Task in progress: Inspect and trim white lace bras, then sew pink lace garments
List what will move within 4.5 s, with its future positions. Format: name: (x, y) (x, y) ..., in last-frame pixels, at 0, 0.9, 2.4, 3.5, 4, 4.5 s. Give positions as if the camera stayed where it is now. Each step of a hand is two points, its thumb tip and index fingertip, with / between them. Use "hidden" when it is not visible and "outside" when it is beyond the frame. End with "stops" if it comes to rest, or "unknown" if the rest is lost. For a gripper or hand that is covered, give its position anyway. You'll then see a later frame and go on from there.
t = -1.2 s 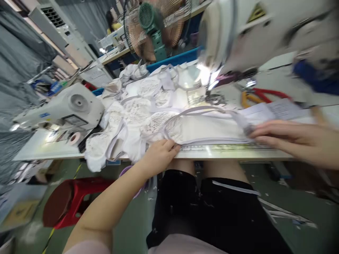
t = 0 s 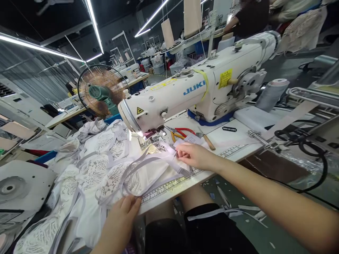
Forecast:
white lace bra with lilac straps: (143, 176) (148, 171) (145, 170) (150, 173) (145, 178) (149, 176)
left hand: (122, 213)/(140, 199) (128, 209)/(141, 197) (129, 213)/(138, 200) (129, 218)/(142, 200) (139, 217)/(143, 205) (139, 214)/(141, 212)
right hand: (182, 158)/(181, 159) (190, 167)/(190, 169) (203, 182)/(190, 177) unknown

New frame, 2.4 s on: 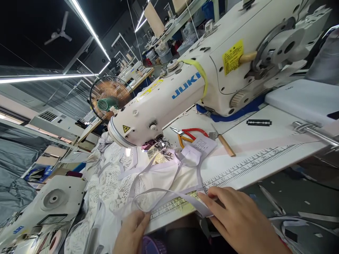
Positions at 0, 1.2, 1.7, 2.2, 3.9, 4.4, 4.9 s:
white lace bra with lilac straps: (151, 185) (158, 186) (152, 193) (157, 190) (153, 186) (157, 190) (156, 192)
left hand: (141, 229)/(149, 214) (140, 234)/(153, 216) (149, 235)/(154, 221) (150, 230)/(153, 228) (147, 217)/(151, 212) (149, 219)/(155, 214) (148, 229)/(156, 217)

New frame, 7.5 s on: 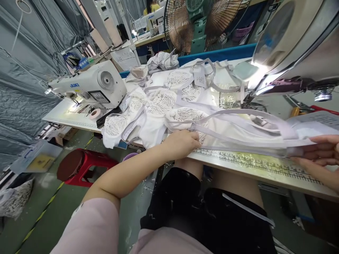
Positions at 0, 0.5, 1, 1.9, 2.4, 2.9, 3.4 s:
white lace bra with lilac straps: (222, 132) (225, 132) (219, 130) (230, 133) (216, 130) (222, 128) (226, 125)

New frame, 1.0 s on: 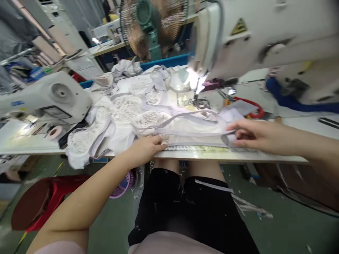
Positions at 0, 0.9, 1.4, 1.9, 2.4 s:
white lace bra with lilac straps: (180, 128) (188, 129) (177, 129) (181, 126) (182, 123)

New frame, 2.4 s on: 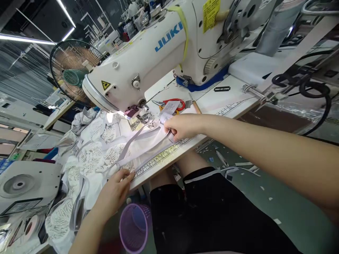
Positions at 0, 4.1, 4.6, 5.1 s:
white lace bra with lilac straps: (135, 152) outside (62, 185) (74, 184)
white lace bra with lilac straps: (65, 208) hidden hidden outside
left hand: (128, 182)/(136, 173) outside outside outside

